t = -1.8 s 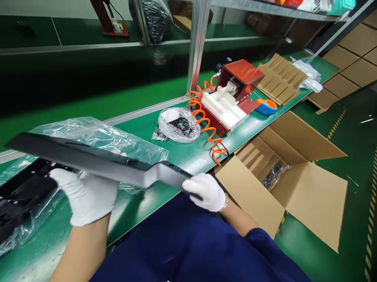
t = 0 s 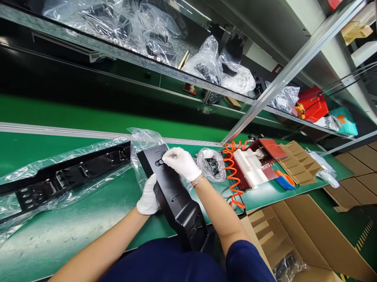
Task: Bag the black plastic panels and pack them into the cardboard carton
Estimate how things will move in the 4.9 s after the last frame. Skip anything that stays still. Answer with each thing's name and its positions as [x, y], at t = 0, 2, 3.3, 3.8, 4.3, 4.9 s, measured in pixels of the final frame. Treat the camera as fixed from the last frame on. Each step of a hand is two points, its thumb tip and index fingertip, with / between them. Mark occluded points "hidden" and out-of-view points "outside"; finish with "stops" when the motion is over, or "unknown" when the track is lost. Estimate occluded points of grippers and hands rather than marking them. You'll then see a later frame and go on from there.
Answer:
black plastic panel with oval slot: [172, 192] [173, 194] hidden [166, 195] [169, 194] [161, 191]
small black plastic clip: [162, 161] [164, 167] hidden [160, 172] [163, 171] [146, 157]
right hand: [162, 160]/[163, 158] [168, 155]/[163, 153] [181, 167]/[171, 164] [179, 169]/[168, 167] [181, 170]/[173, 166] [193, 211]/[185, 211]

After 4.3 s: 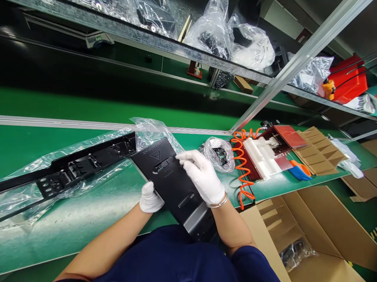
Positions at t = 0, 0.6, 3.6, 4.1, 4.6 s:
black plastic panel with oval slot: [174, 186] [167, 183] [189, 181] [193, 182] [177, 175]
small black plastic clip: [167, 163] [149, 148] hidden hidden hidden
left hand: [151, 180]/[174, 163] [121, 155]/[164, 146] unknown
right hand: [186, 162]/[177, 158] [200, 203]/[192, 201] [235, 191]/[227, 189] [232, 191]/[225, 188] [232, 196]/[228, 196]

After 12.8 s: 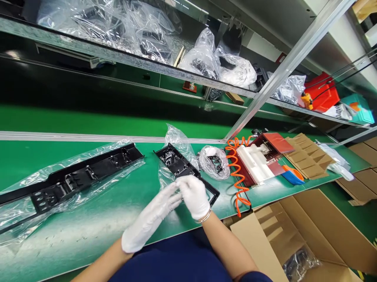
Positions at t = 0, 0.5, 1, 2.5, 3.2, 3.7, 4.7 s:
black plastic panel with oval slot: [181, 168] [181, 168] [181, 168] [181, 181] [176, 169] [167, 181] [165, 198]
white fabric glove: hidden [168, 203] [137, 210] [219, 172] stops
white fabric glove: hidden hidden [162, 198] [231, 189] stops
left hand: [167, 200]/[177, 186] [167, 196]/[169, 189] [119, 172]/[124, 180] [137, 181]/[140, 180] unknown
right hand: [181, 180]/[176, 181] [162, 206]/[153, 203] [184, 196]/[169, 193] [187, 174]/[185, 175] [195, 176]/[189, 173] [192, 188]/[186, 184] [183, 193]/[179, 192]

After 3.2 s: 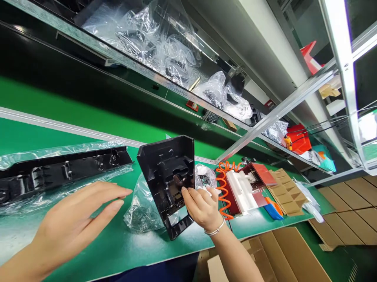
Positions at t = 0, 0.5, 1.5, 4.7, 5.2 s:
black plastic panel with oval slot: [171, 184] [160, 197] [156, 216] [160, 203] [157, 197]
small black plastic clip: hidden hidden hidden [146, 163] [153, 163]
right hand: [187, 195]/[182, 191] [183, 208]/[177, 202] [174, 212]/[170, 210] [149, 213]/[151, 218] unknown

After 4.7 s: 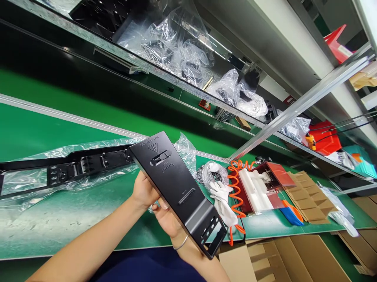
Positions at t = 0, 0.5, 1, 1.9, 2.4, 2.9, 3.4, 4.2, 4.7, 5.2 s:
black plastic panel with oval slot: [177, 190] [175, 183] [172, 172] [183, 178] [184, 178] [180, 173] [150, 145] [177, 166] [163, 172] [170, 176]
small black plastic clip: [164, 156] [171, 156] [182, 157] [195, 167] [196, 170] [191, 169] [200, 181] [216, 202] stops

